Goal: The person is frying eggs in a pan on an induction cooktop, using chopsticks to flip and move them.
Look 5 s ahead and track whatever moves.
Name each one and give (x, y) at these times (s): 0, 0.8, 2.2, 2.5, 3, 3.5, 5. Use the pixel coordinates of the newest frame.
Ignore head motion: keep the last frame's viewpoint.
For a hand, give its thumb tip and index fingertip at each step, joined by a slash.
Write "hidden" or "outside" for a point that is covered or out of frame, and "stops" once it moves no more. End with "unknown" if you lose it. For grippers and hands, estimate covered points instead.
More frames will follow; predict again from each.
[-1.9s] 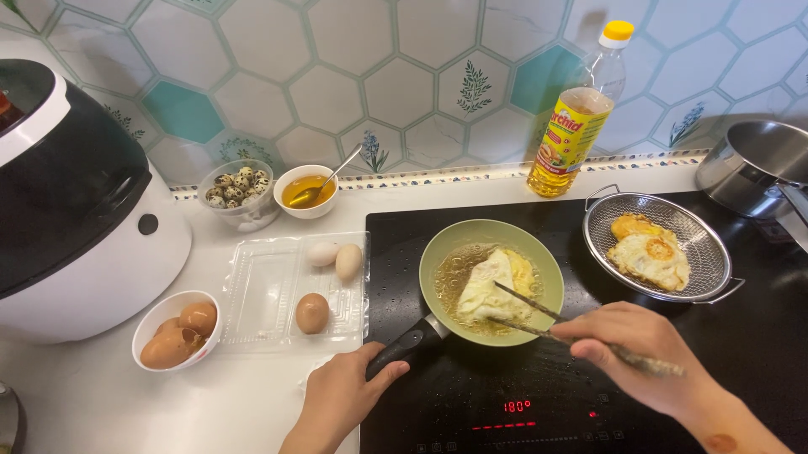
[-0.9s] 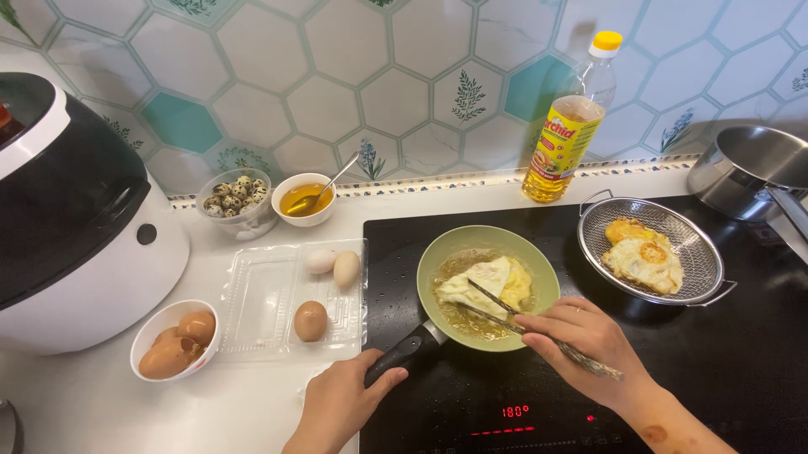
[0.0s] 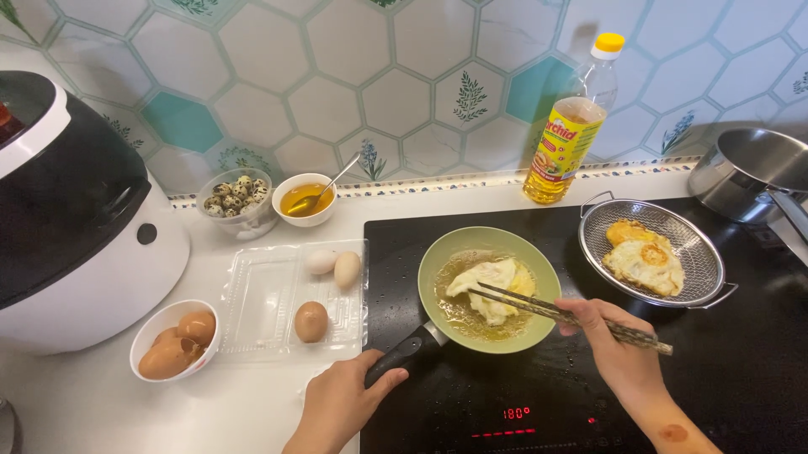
pair of dark chopsticks: (571, 318) (539, 330) (597, 300) (618, 294) (619, 306) (617, 324) (633, 326)
pale fried egg: (491, 289) (491, 288) (481, 284) (503, 277) (493, 290) (477, 302) (483, 290)
right hand: (575, 305)/(559, 304) (531, 325)/(528, 320) (657, 286)/(607, 294) (665, 277)/(623, 287) (634, 280)/(606, 295) (622, 298)/(602, 308) (647, 306)/(630, 309)

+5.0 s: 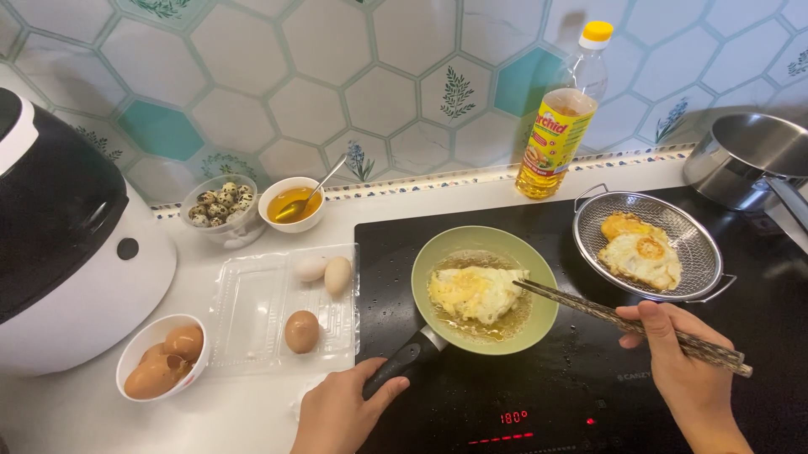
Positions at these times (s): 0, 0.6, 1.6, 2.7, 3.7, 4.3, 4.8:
pair of dark chopsticks: (630, 325) (633, 330) (605, 329) (615, 325) (621, 338) (635, 336) (630, 334)
left hand: (404, 383)/(386, 373) (402, 385)/(385, 372) (401, 387)/(387, 363) (402, 390)/(386, 367) (401, 386)/(385, 364) stops
right hand: (644, 305)/(627, 308) (646, 309)/(628, 313) (605, 315)/(594, 318) (612, 312)/(604, 315) (617, 334)/(608, 321) (634, 328)/(622, 319) (627, 325)/(617, 317)

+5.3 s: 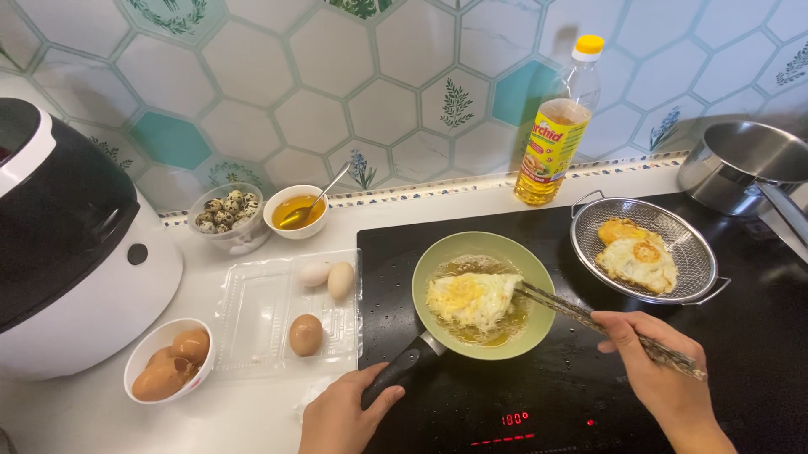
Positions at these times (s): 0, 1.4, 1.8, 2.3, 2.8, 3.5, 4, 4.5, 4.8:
pair of dark chopsticks: (611, 329) (600, 334) (616, 318) (608, 314) (615, 318) (528, 309) (545, 285) (625, 300) (645, 301)
right hand: (608, 321)/(599, 315) (594, 329)/(586, 318) (614, 317)/(608, 303) (610, 302)/(595, 302) (618, 302)/(606, 302) (530, 310)/(520, 300) (548, 284)/(538, 275) (651, 264)/(614, 293) (676, 259)/(640, 290)

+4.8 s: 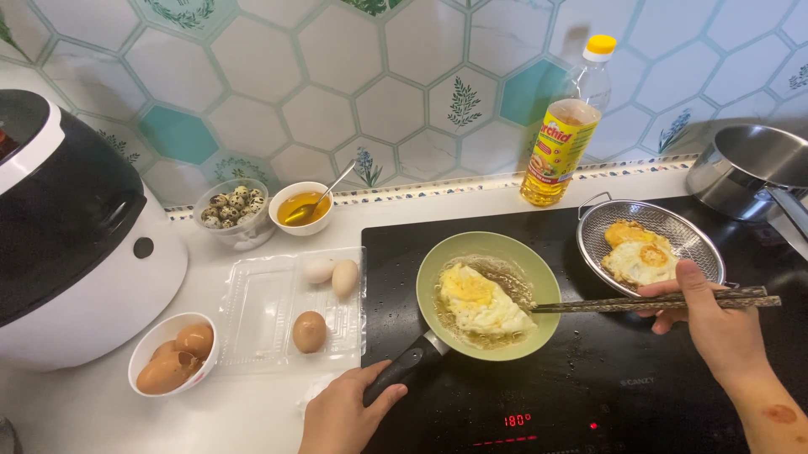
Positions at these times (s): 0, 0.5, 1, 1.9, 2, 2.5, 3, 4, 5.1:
pair of dark chopsticks: (653, 303) (605, 331) (579, 360) (538, 314) (536, 320) (523, 342) (549, 298) (563, 338) (567, 308)
pale fried egg: (482, 301) (461, 300) (464, 297) (480, 278) (480, 278) (479, 280) (484, 277) (474, 295) (471, 281)
right hand: (685, 261)/(647, 292) (613, 313)/(593, 318) (566, 377)/(559, 361) (535, 316)/(525, 301) (530, 329)/(521, 309) (506, 351)/(502, 323) (570, 271)/(539, 289) (548, 351)/(531, 325) (596, 280)/(559, 298)

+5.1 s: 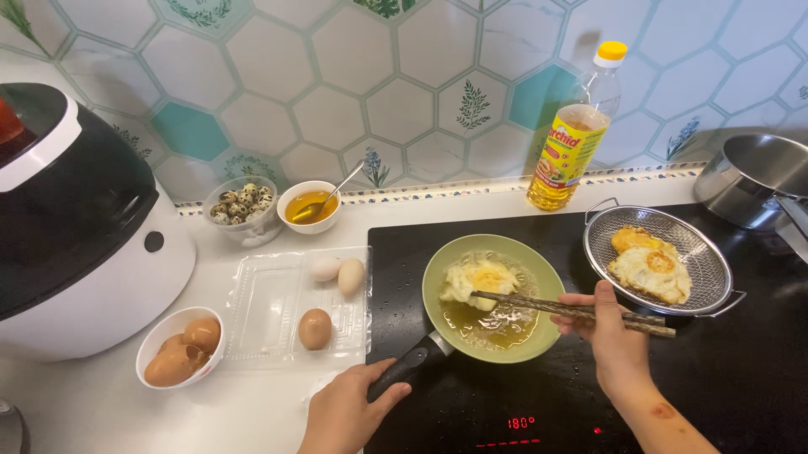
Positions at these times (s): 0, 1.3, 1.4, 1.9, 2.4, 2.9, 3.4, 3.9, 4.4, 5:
pair of dark chopsticks: (573, 311) (619, 318) (626, 319) (585, 323) (615, 324) (627, 331) (545, 316) (582, 330) (596, 337) (535, 345)
pale fried egg: (480, 281) (480, 314) (485, 296) (485, 296) (485, 296) (485, 296) (485, 296) (483, 288) (486, 295) (487, 294)
left hand: (406, 387)/(394, 361) (405, 388)/(391, 360) (406, 388)/(391, 360) (417, 379)/(406, 351) outside (421, 387)/(420, 365) (394, 381)/(380, 364) stops
right hand: (604, 284)/(566, 301) (617, 291)/(596, 307) (620, 286)/(603, 311) (594, 295)/(572, 310) (629, 293)/(602, 312) (649, 296)/(614, 320) (556, 299)/(536, 311) (573, 334)/(566, 322) (587, 348)/(582, 323) (518, 354)/(514, 327)

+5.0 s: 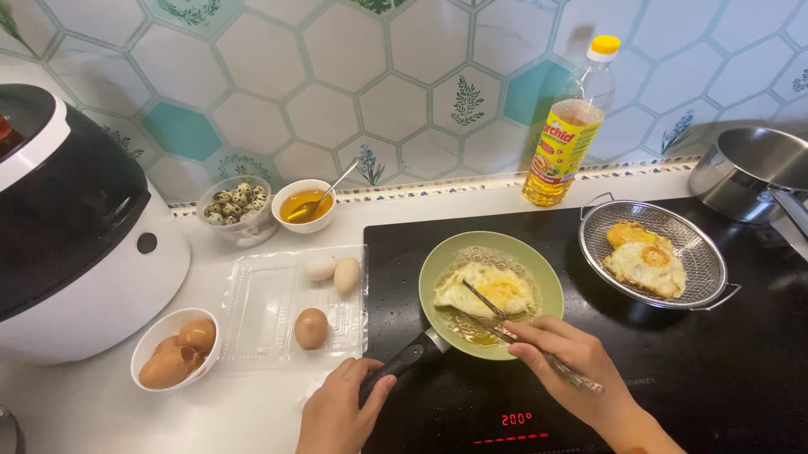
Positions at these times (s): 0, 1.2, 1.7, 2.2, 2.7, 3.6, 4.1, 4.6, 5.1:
pair of dark chopsticks: (532, 342) (621, 314) (633, 332) (629, 341) (527, 343) (585, 321) (592, 324) (614, 304) (605, 312)
right hand: (515, 351)/(511, 324) (622, 302)/(610, 294) (636, 318)/(620, 312) (620, 348)/(608, 325) (514, 347)/(508, 326) (627, 294)/(583, 310) (635, 294)/(591, 313) (662, 279)/(612, 297) (651, 282)/(602, 302)

